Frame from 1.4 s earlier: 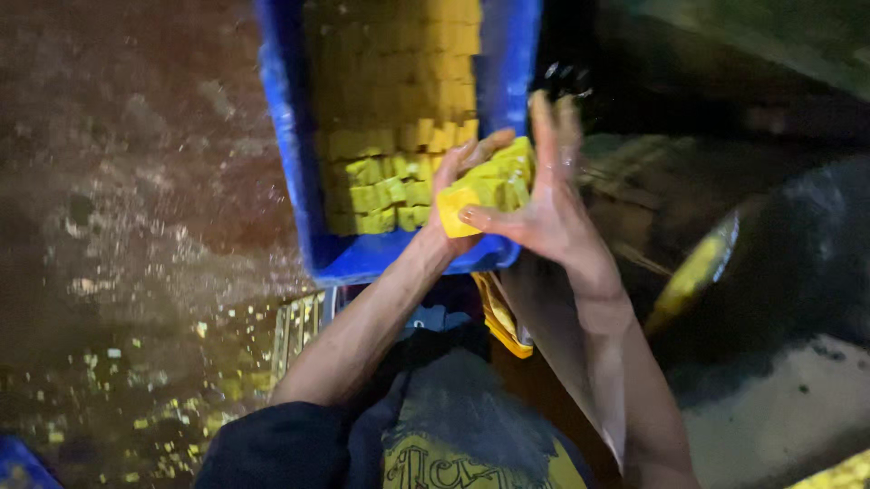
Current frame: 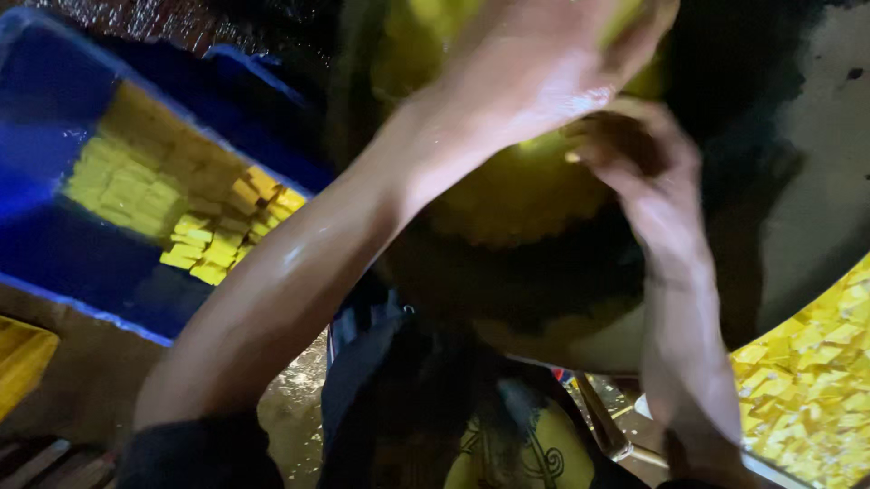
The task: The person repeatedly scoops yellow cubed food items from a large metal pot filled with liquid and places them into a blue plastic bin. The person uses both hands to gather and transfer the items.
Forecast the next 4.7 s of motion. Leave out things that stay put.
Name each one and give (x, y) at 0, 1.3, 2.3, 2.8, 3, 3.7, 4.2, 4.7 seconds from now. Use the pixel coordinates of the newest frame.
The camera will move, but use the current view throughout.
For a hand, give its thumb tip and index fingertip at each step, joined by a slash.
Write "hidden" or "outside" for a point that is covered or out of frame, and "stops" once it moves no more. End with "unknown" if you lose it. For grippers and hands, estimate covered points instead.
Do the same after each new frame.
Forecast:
stack of yellow tofu cubes: hidden (457, 82) outside outside outside (301, 150) (297, 234) (293, 189)
left hand: (577, 87)/(579, 61) (473, 54)/(466, 48) outside outside outside (252, 134)/(255, 74) (238, 191)/(281, 151) (310, 201)/(287, 181)
right hand: (579, 161)/(578, 120) (485, 19)/outside (502, 127)/(511, 110) (482, 102)/(493, 87) (428, 84)/(441, 56) (334, 212)/(327, 160) (262, 271)/(228, 222) (206, 194)/(195, 112)

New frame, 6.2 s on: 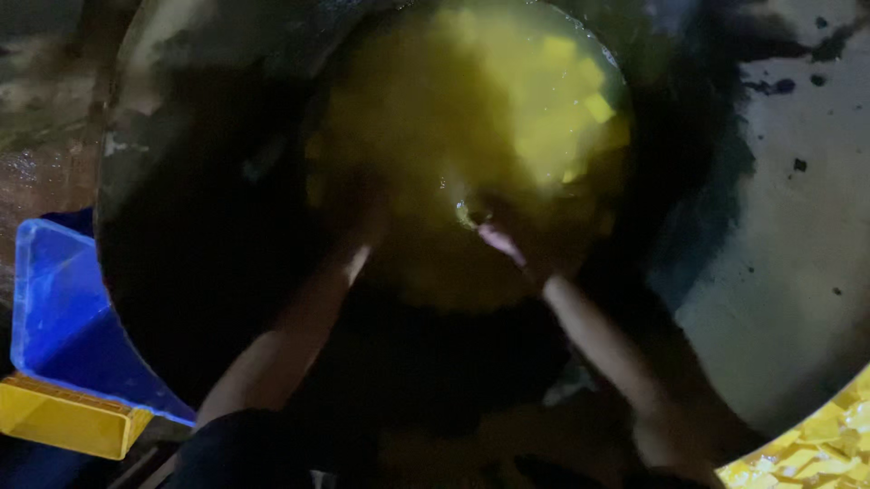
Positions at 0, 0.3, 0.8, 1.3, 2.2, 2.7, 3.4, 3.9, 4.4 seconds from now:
stack of yellow tofu cubes: hidden (410, 182) (444, 141) (461, 144) (68, 252) (229, 334) (177, 287) hidden hidden
left hand: (387, 215)/(386, 191) (407, 165)/(397, 141) (459, 126)/(445, 105) (447, 115)/(454, 84) (4, 324)/outside (209, 290)/(203, 242) (224, 279)/(207, 267) (238, 283)/(234, 280) (423, 159)/(410, 113)
right hand: (472, 216)/(472, 211) (490, 99)/(502, 88) (486, 123)/(490, 99) (452, 150)/(463, 111) (436, 103)/(412, 75) (232, 399)/(156, 348) (158, 309)/(162, 289) (164, 292)/(167, 261) (437, 303)/(436, 245)

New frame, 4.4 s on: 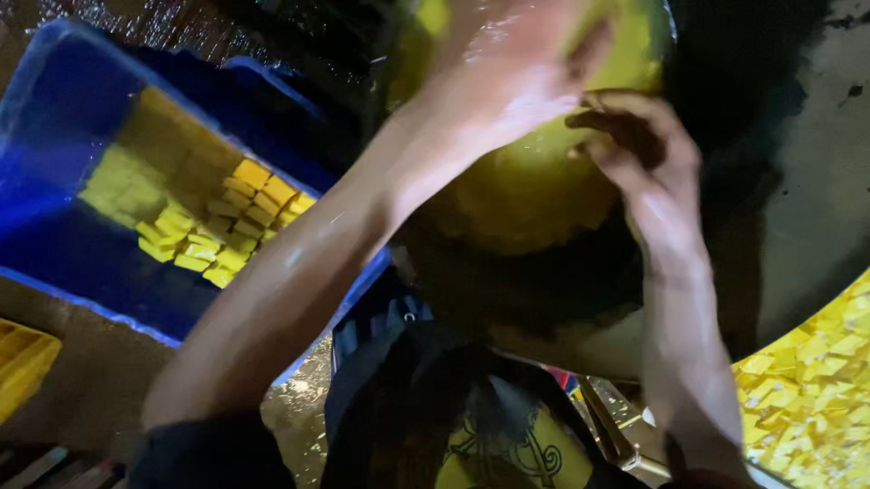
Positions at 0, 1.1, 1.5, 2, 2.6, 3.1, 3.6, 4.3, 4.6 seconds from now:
stack of yellow tofu cubes: hidden hidden hidden (492, 101) (502, 109) outside (311, 35) (302, 215) (228, 153)
left hand: (551, 50)/(552, 2) (504, 111)/(503, 93) (502, 90)/(495, 78) (496, 64)/(501, 57) (530, 88)/(514, 70) outside (241, 46)/outside (291, 179)/(306, 136) (186, 144)/(200, 118)
right hand: (589, 158)/(584, 111) (509, 167)/(508, 167) (534, 99)/(540, 71) (543, 110)/(543, 94) (534, 127)/(533, 104) (499, 121)/(500, 122) (471, 123)/(470, 113) (283, 259)/(239, 189) (186, 171)/(193, 152)

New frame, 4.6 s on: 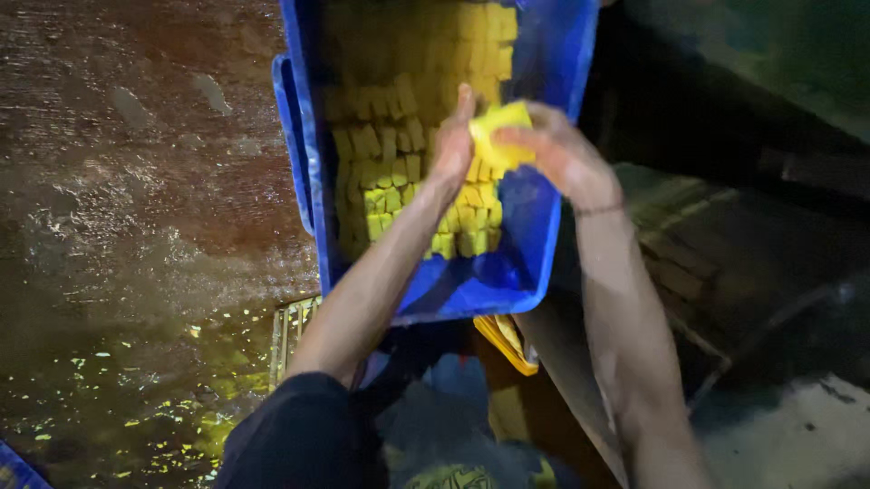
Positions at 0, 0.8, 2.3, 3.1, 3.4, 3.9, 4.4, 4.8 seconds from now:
stack of yellow tofu cubes: hidden hidden hidden (630, 291) (638, 287) (742, 273) (819, 234) (665, 246)
left hand: (473, 92)/(479, 79) (440, 107)/(448, 55) (642, 251)/(649, 249) (640, 274)/(643, 273) (656, 262)/(663, 265) (760, 237)/(780, 252) (825, 221)/(857, 189) (625, 203)/(655, 177)
right hand: (495, 130)/(488, 111) (545, 258)/(547, 210) (651, 257)/(660, 254) (632, 284)/(655, 282) (637, 308)/(645, 299) (628, 279)/(646, 273) (646, 294)/(649, 271) (693, 309)/(716, 283)

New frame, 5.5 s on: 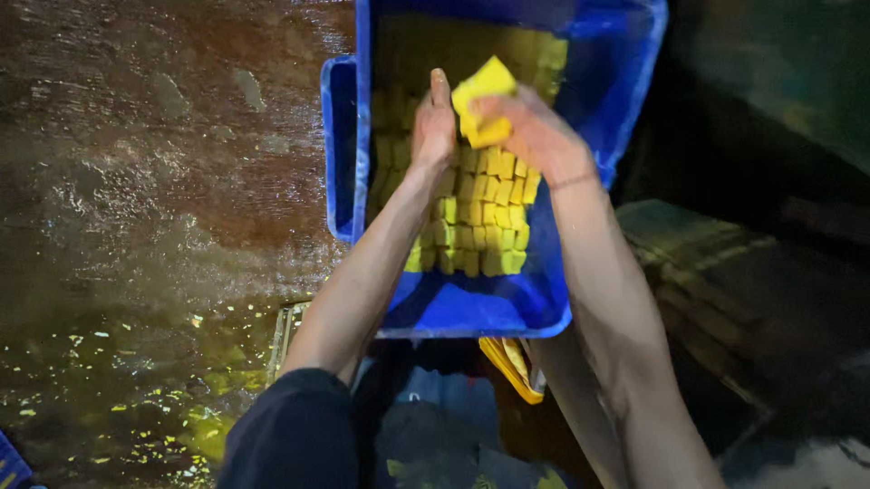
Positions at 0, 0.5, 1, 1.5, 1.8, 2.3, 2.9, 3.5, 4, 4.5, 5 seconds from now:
stack of yellow tofu cubes: hidden hidden hidden hidden hidden hidden (658, 320) (640, 316) (666, 278) outside (682, 297)
left hand: (442, 65)/(463, 85) (436, 141)/(424, 130) (737, 213)/(742, 171) (545, 345)/(556, 334) (530, 346)/(537, 334) (616, 341)/(624, 330) (672, 310)/(675, 303) (659, 314)/(648, 296) (678, 250)/(686, 259) outside (650, 243)/(677, 228)
right hand: (476, 98)/(464, 88) (436, 44)/(434, 35) (727, 461)/(727, 407) (588, 340)/(593, 334) (578, 343)/(582, 337) (684, 315)/(685, 314) (666, 339)/(662, 328) (662, 307)/(666, 297) (686, 324)/(697, 312) (690, 339)/(674, 318) (711, 358)/(741, 316)

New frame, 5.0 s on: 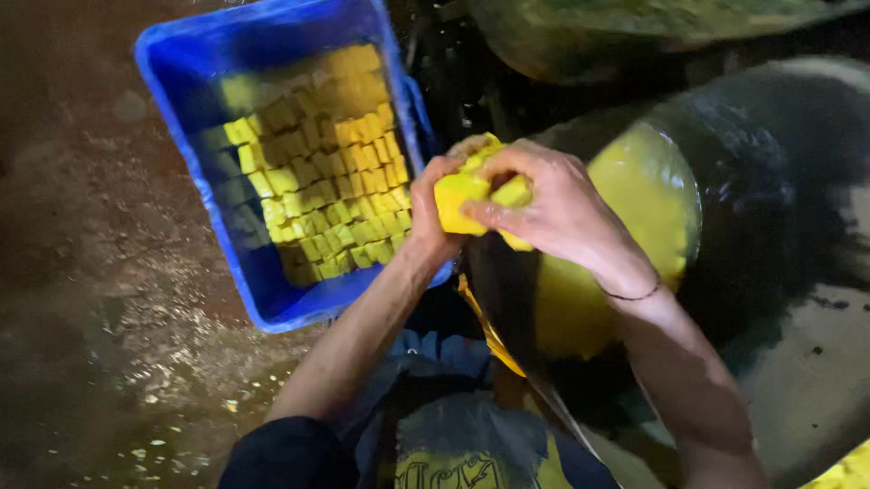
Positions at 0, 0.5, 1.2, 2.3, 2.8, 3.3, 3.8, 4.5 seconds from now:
stack of yellow tofu cubes: (476, 190) (391, 185) (368, 117) hidden hidden hidden hidden hidden
left hand: (452, 161)/(480, 141) (363, 142)/(407, 142) (347, 129)/(340, 117) (506, 324)/(513, 316) (522, 299)/(524, 290) (580, 262)/(578, 254) (598, 236)/(597, 237) (588, 222)/(604, 227)
right hand: (478, 222)/(486, 177) (361, 183)/(360, 157) (353, 95)/(366, 80) (512, 323)/(520, 317) (574, 276)/(579, 280) (571, 251)/(572, 259) (577, 290)/(582, 284) (594, 253)/(590, 244)

